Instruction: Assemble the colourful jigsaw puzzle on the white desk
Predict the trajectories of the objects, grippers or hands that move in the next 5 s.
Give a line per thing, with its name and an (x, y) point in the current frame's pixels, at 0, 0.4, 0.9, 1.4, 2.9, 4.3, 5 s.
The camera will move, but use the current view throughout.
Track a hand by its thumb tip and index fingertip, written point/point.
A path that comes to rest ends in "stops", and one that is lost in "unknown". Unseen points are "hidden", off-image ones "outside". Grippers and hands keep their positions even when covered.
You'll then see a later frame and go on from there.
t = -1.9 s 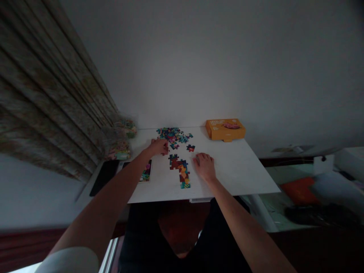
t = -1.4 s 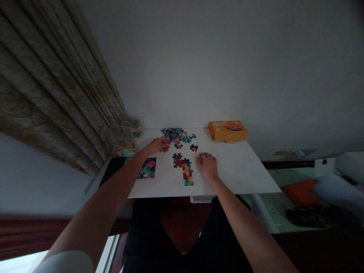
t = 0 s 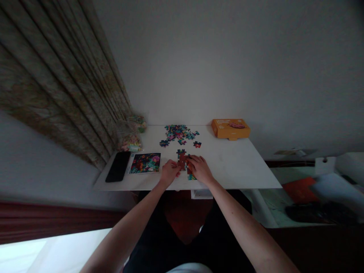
dark jigsaw piece with red flower: (197, 144) (197, 144) (197, 144) (197, 144) (197, 144) (190, 160) (172, 160)
left hand: (181, 167)/(178, 166) (180, 165)/(179, 162) (178, 165)/(183, 164) (181, 164)/(184, 162) (185, 174)/(189, 168) (185, 164)/(185, 158) (172, 158)/(175, 160)
right hand: (191, 164)/(185, 160) (191, 164)/(185, 160) (191, 162)/(187, 159) (190, 164)/(185, 161) (197, 148)/(199, 142) (190, 166)/(193, 162) (186, 168)/(185, 161)

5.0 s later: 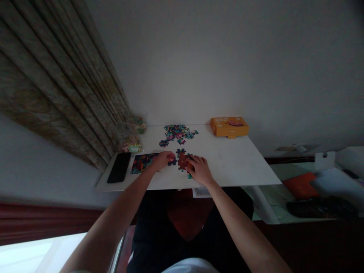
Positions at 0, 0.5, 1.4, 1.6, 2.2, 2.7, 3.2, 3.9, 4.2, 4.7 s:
red and teal jigsaw piece: hidden hidden hidden hidden hidden (176, 135) (178, 135) (179, 164) (176, 165) (175, 166)
left hand: (172, 158)/(174, 160) (173, 155)/(176, 154) (181, 171)/(182, 160) (183, 173)/(184, 163) (182, 172)/(184, 164) (181, 171)/(184, 163) (181, 171)/(183, 162) (174, 163)/(176, 155) (171, 163)/(177, 160) (173, 164)/(177, 161)
right hand: (186, 167)/(185, 161) (186, 167)/(185, 161) (190, 163)/(188, 160) (194, 158)/(193, 158) (178, 136)/(178, 133) (175, 136)/(175, 130) (177, 138)/(176, 132) (178, 169)/(181, 165) (180, 167)/(184, 166) (189, 163)/(189, 157)

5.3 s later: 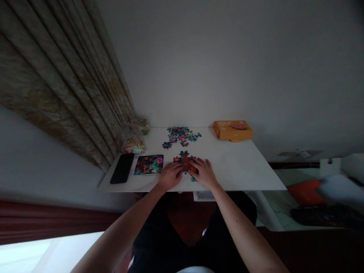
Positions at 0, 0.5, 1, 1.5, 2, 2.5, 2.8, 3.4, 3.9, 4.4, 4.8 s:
left hand: (180, 171)/(184, 168) (181, 173)/(184, 169) (175, 174)/(180, 171) (175, 173)/(182, 168) (178, 174)/(183, 168) (179, 174)/(183, 168) (178, 174)/(184, 168) (176, 176)/(182, 170) (177, 135)/(178, 129) (179, 133)/(179, 129) (183, 137)/(181, 129)
right hand: (188, 170)/(188, 164) (189, 170)/(188, 163) (189, 170)/(188, 163) (189, 170)/(188, 163) (189, 170)/(188, 163) (189, 170)/(188, 163) (191, 155)/(190, 153) (180, 133)/(181, 130) (191, 137)/(192, 136) (191, 136)/(193, 135) (194, 134)/(195, 135)

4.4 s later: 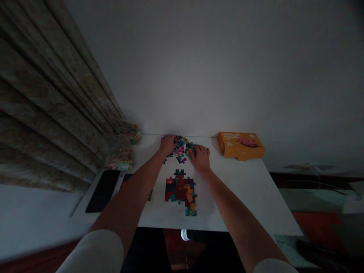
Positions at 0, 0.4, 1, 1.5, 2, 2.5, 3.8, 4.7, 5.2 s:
dark blue jigsaw piece: hidden (199, 152) (193, 178) (193, 172) (191, 172) (190, 174) stops
left hand: (177, 144)/(176, 139) (180, 150)/(178, 141) (192, 185)/(195, 173) (190, 199)/(190, 187) (189, 199)/(190, 187) (189, 199)/(190, 188) (185, 163)/(185, 156) (160, 157)/(160, 151) (164, 153)/(164, 145)
right hand: (190, 150)/(192, 148) (194, 150)/(195, 150) (193, 181)/(194, 181) (195, 174)/(193, 169) (192, 172)/(187, 167) (191, 175)/(186, 172) (194, 159)/(196, 152) (190, 163)/(190, 156) (190, 163)/(190, 155)

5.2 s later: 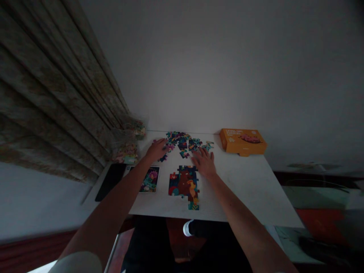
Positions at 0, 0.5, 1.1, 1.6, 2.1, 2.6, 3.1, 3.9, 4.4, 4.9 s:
left hand: (167, 149)/(168, 141) (163, 154)/(163, 144) (159, 145)/(161, 140) (161, 163)/(159, 157) (170, 158)/(172, 150) (171, 144)/(167, 138) (192, 148)/(189, 140) (186, 145)/(187, 139) (189, 144)/(187, 137) unknown

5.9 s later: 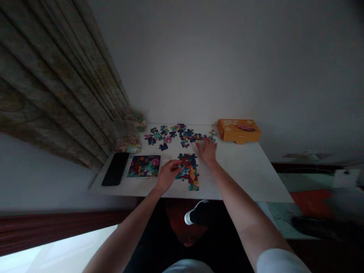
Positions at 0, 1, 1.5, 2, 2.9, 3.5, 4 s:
brown and turquoise jigsaw piece: (183, 163) (183, 181) (185, 183) (185, 183) hidden hidden hidden
left hand: (181, 167)/(181, 162) (176, 178)/(186, 179) (183, 184)/(188, 182) (185, 189)/(191, 184) (185, 192)/(193, 186) (187, 194)/(192, 187) (187, 195)/(192, 188)
right hand: (198, 142)/(200, 139) (190, 168)/(190, 160) (190, 167)/(190, 159) (190, 167)/(190, 160) (189, 168)/(190, 159) (187, 146)/(186, 144) (182, 138)/(185, 134)

